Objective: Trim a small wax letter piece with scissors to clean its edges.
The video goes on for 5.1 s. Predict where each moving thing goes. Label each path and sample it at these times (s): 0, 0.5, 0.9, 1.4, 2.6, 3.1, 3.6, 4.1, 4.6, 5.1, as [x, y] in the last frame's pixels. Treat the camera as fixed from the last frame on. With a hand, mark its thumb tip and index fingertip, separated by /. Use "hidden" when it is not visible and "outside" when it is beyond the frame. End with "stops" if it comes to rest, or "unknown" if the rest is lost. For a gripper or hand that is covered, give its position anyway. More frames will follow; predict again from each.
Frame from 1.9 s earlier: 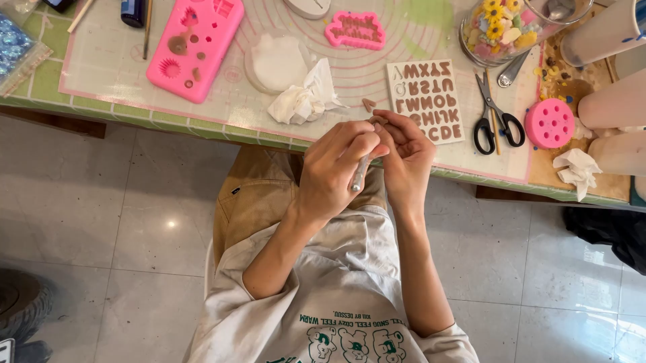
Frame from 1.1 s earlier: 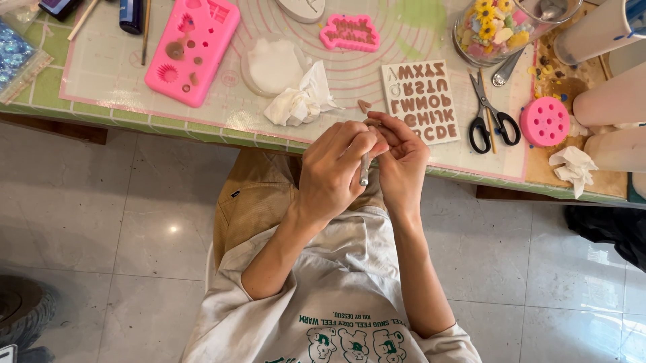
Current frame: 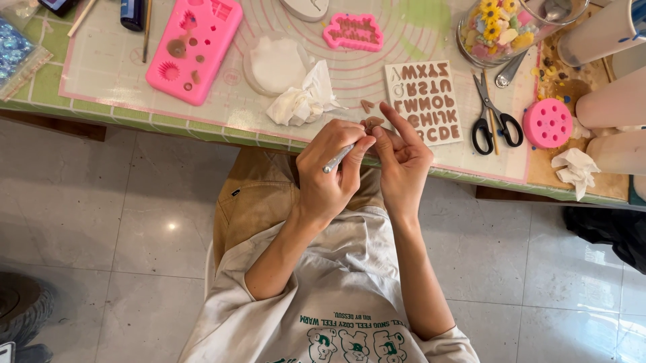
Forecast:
metal sculpting tool: [341, 155] [353, 158] [343, 149] [344, 152] [246, 63] [229, 53] [233, 76] stops
black-handled scissors: [491, 114] [491, 114] [491, 114] [491, 114] [491, 114] [491, 110] [499, 115] [514, 109] [499, 90] [478, 76]
brown wax letter Q: [372, 123] [378, 120] [376, 123] [379, 118] hidden [362, 84] stops
left hand: [370, 135]/[362, 136] [379, 136]/[371, 137] [373, 131]/[366, 130] [372, 131]/[365, 125] [261, 82]/[241, 77] [240, 75]/[217, 38] [368, 83]/[370, 61] [396, 71]/[407, 45] [412, 71]/[420, 43] [415, 72]/[424, 42]
right hand: [376, 131]/[383, 106] [379, 131]/[384, 109] [377, 132]/[383, 112] [379, 128]/[385, 104] [357, 78]/[366, 88] [495, 145]/[508, 134] [502, 139]/[512, 134] [518, 120]/[479, 118] [425, 100]/[453, 92] [426, 81]/[450, 78]

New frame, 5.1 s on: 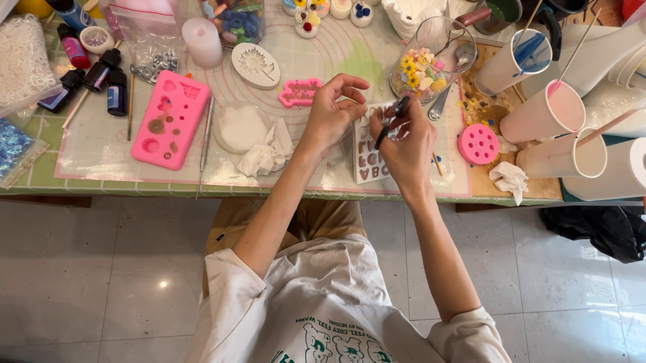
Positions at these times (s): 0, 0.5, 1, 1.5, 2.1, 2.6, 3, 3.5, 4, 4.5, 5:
black-handled scissors: [397, 113] [457, 119] [443, 164] [441, 168] [442, 173] [453, 169] [447, 164] [464, 158] [416, 128] [439, 123] [446, 118]
brown wax letter W: hidden hidden [424, 126] [437, 134] [441, 137] [446, 134] [447, 131] [373, 114] hidden hidden hidden
left hand: [364, 111]/[367, 88] [373, 108]/[372, 98] [413, 127]/[417, 128] [426, 132]/[427, 136] [431, 133]/[434, 138] [436, 133]/[439, 136] [438, 136]/[439, 139] [372, 118]/[372, 114] [339, 112]/[340, 111] [373, 111]/[376, 102] [386, 118]/[385, 108]
right hand: [372, 118]/[390, 114] [416, 126]/[426, 130] [434, 169]/[416, 181] [432, 180]/[416, 189] [425, 182]/[424, 198] [440, 174]/[427, 196] [440, 166]/[419, 188] [430, 164]/[435, 176] [383, 142]/[406, 134] [397, 132]/[420, 119] [400, 132]/[425, 112]

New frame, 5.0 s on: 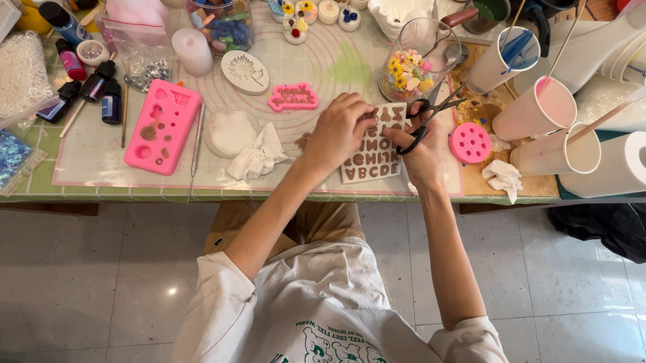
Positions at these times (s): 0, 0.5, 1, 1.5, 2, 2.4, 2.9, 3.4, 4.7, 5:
black-handled scissors: [426, 117] [427, 115] [429, 120] [391, 162] [393, 163] [394, 162] [400, 165] [450, 149] [424, 122] [429, 119]
brown wax letter X: hidden [362, 99] [363, 106] [387, 101] [403, 112] [402, 109] [403, 111] [336, 109] hidden hidden
left hand: [372, 120]/[371, 110] [357, 97]/[359, 97] [356, 101]/[360, 104] [373, 104]/[381, 104] [392, 121]/[394, 117] [389, 118]/[392, 116] [391, 119]/[394, 116] [328, 109]/[325, 108] [378, 122]/[380, 114] [384, 125]/[380, 113]
right hand: [386, 133]/[410, 112] [388, 128]/[409, 117] [400, 127]/[410, 122] [377, 171]/[376, 180] [380, 169]/[376, 181] [381, 169]/[377, 185] [385, 176]/[387, 191] [421, 155]/[425, 160] [394, 130]/[416, 113] [393, 131]/[412, 116]

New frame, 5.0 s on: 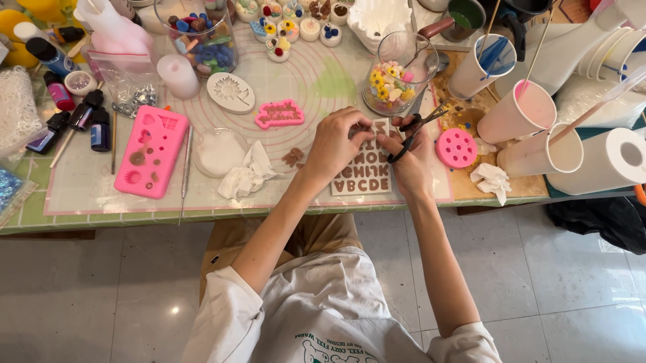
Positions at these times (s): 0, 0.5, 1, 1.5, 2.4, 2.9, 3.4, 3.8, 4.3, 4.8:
black-handled scissors: [416, 127] [424, 139] [435, 152] [429, 154] [386, 179] [399, 177] [431, 190] [436, 201] [435, 199] [442, 202]
brown wax letter Y: hidden [380, 122] [393, 145] [387, 150] [393, 128] [406, 131] [430, 140] [425, 151] [423, 152] [418, 159]
left hand: [372, 135]/[367, 124] [369, 128]/[378, 122] [389, 152]/[388, 142] [382, 152]/[379, 146] [380, 129]/[384, 128] [394, 137]/[398, 136] [418, 139]/[423, 140] [417, 144]/[419, 147] [415, 146]/[416, 150] [409, 146]/[411, 151]
right hand: [381, 140]/[399, 124] [392, 141]/[407, 141] [392, 154]/[410, 158] [391, 157]/[408, 162] [379, 189]/[373, 199] [388, 186]/[382, 200] [418, 201]/[425, 218] [424, 215]/[437, 228] [421, 216]/[434, 228] [432, 220]/[453, 229]

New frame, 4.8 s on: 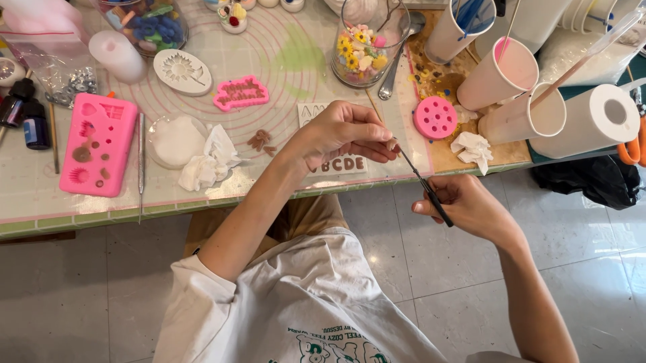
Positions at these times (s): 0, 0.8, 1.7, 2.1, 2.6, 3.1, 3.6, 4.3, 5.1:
black-handled scissors: [425, 187] [436, 188] [470, 130] [461, 140] [400, 137] [394, 146] [416, 158] [387, 176] [391, 175]
brown wax letter Y: [395, 146] [395, 156] [423, 136] [414, 141] [352, 146] [343, 156] [366, 165] [387, 132] [385, 136]
left hand: [384, 132]/[387, 137] [392, 142]/[391, 148] [419, 131]/[421, 130] [410, 147]/[408, 137] [331, 153]/[340, 141] [332, 158]/[334, 151] [357, 168]/[362, 165] [375, 134]/[381, 130] [374, 138]/[381, 136]
right hand: [415, 206]/[438, 213] [424, 211]/[460, 211] [431, 139]/[425, 147] [425, 143]/[420, 152] [361, 145]/[358, 151] [351, 157]/[351, 163] [372, 166]/[371, 172] [362, 187]/[376, 205] [368, 183]/[391, 200]

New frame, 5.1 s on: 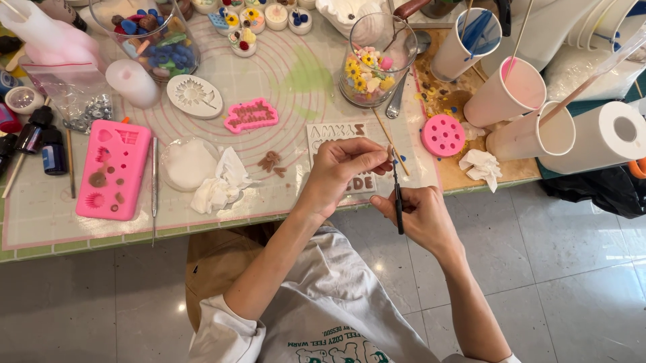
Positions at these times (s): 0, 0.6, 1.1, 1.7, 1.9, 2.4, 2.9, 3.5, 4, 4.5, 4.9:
black-handled scissors: [397, 192] [412, 177] [391, 153] [403, 132] [405, 129] [417, 138] [393, 168] [391, 178] [408, 189] [431, 181] [423, 187]
brown wax letter Y: [391, 154] [377, 152] hidden hidden hidden hidden hidden hidden hidden hidden hidden
brown wax letter Z: [358, 129] [358, 129] [358, 129] [358, 129] [360, 130] [359, 127] [379, 132] [384, 144] [385, 153] [401, 157] [401, 145]
left hand: [380, 156]/[387, 154] [370, 157]/[373, 153] [276, 163]/[272, 163] [355, 144]/[353, 130] [354, 140]/[352, 128] [350, 129]/[351, 124] [374, 139]/[376, 115] [376, 147]/[367, 122] [378, 154]/[367, 121] [396, 157]/[392, 135] [397, 148]/[393, 131]
right hand: [375, 200]/[397, 217] [389, 187]/[395, 202] [368, 154]/[382, 140] [369, 146]/[389, 128] [370, 143]/[390, 123] [392, 134]/[397, 129] [376, 182]/[377, 183] [375, 192]/[381, 202] [394, 206]/[415, 219] [414, 196]/[429, 215] [413, 200]/[421, 215]

